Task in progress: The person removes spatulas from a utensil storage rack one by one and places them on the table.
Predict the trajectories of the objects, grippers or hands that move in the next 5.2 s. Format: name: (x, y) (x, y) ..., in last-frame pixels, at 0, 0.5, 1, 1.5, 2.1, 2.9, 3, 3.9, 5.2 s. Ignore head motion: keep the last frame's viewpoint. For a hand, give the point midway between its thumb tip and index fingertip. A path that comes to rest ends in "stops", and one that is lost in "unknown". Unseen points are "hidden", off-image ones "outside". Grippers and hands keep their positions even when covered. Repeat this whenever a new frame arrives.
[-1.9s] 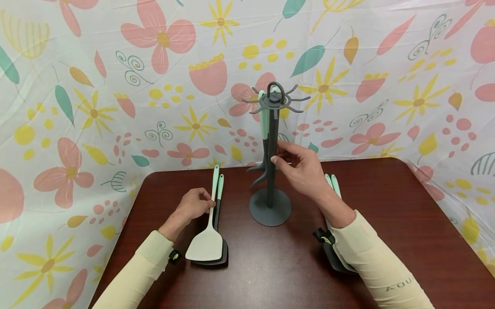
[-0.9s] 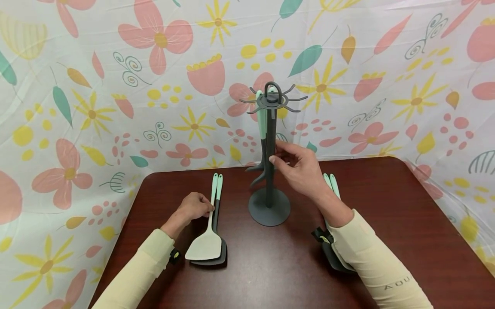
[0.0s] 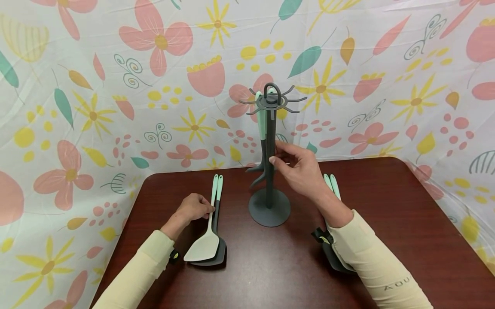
left hand: (220, 209) (219, 201) (234, 185) (252, 171) (265, 156) (271, 146) (271, 147) (270, 148) (264, 146)

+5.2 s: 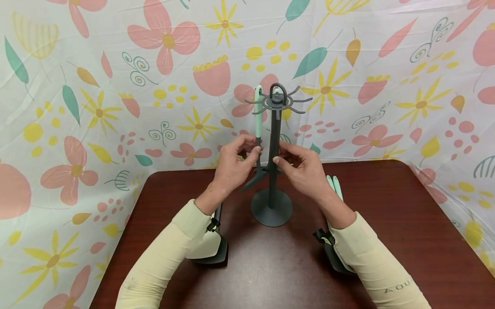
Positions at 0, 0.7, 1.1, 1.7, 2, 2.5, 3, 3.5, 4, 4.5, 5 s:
gray spatula with mint handle: (258, 147) (255, 146) (250, 148) (241, 153) (236, 155) (229, 158) (222, 165) (217, 174) (214, 185) (211, 195) (210, 201)
left hand: (269, 146) (265, 144) (261, 145) (251, 150) (246, 153) (238, 155) (231, 160) (226, 166) (223, 174) (221, 182) (220, 188)

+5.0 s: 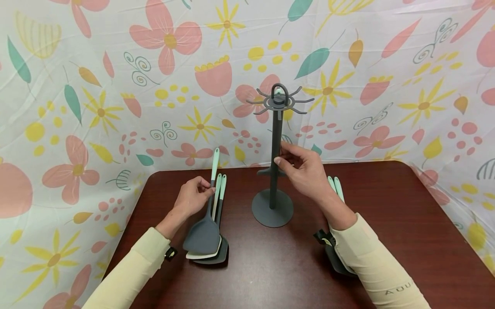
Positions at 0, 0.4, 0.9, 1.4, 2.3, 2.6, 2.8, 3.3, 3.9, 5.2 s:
gray spatula with mint handle: (210, 202) (210, 206) (209, 210) (209, 212) (209, 215) (209, 217) (209, 218) stops
left hand: (221, 189) (220, 193) (220, 197) (219, 199) (219, 203) (218, 204) (219, 204) (219, 205) (217, 203) (237, 184)

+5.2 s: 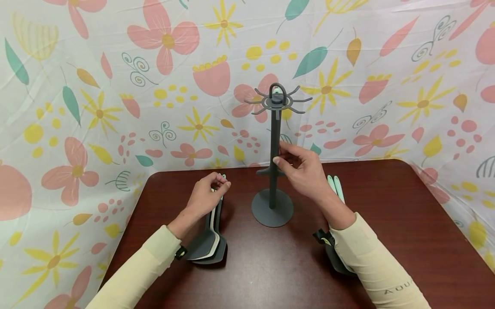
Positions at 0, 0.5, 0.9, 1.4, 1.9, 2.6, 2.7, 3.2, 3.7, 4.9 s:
gray spatula with mint handle: (265, 171) (265, 171) (265, 171) (265, 171) (265, 171) (265, 171) (265, 171) (271, 153) (271, 154) (270, 149)
left hand: (236, 184) (247, 176) (255, 168) (264, 160) (269, 153) (277, 146) (278, 146) (282, 150) stops

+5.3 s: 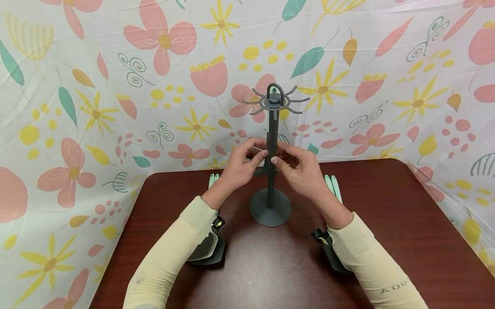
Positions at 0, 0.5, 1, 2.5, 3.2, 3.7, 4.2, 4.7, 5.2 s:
gray spatula with mint handle: (268, 148) (268, 146) (268, 144) (262, 145) (252, 150) (243, 153) (238, 158) (231, 164) (224, 172)
left hand: (277, 149) (277, 148) (277, 146) (270, 146) (261, 151) (251, 157) (247, 161) (240, 165) (233, 171)

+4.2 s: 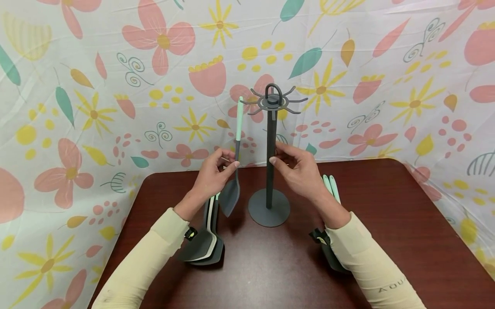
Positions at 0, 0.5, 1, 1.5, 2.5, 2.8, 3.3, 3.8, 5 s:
gray spatula with mint handle: (237, 158) (230, 164) (223, 172) (215, 182) (209, 196) (206, 200) (203, 206) (201, 212) (202, 216)
left hand: (245, 161) (238, 165) (232, 171) (224, 179) (218, 192) (215, 196) (210, 201) (209, 207) (208, 210)

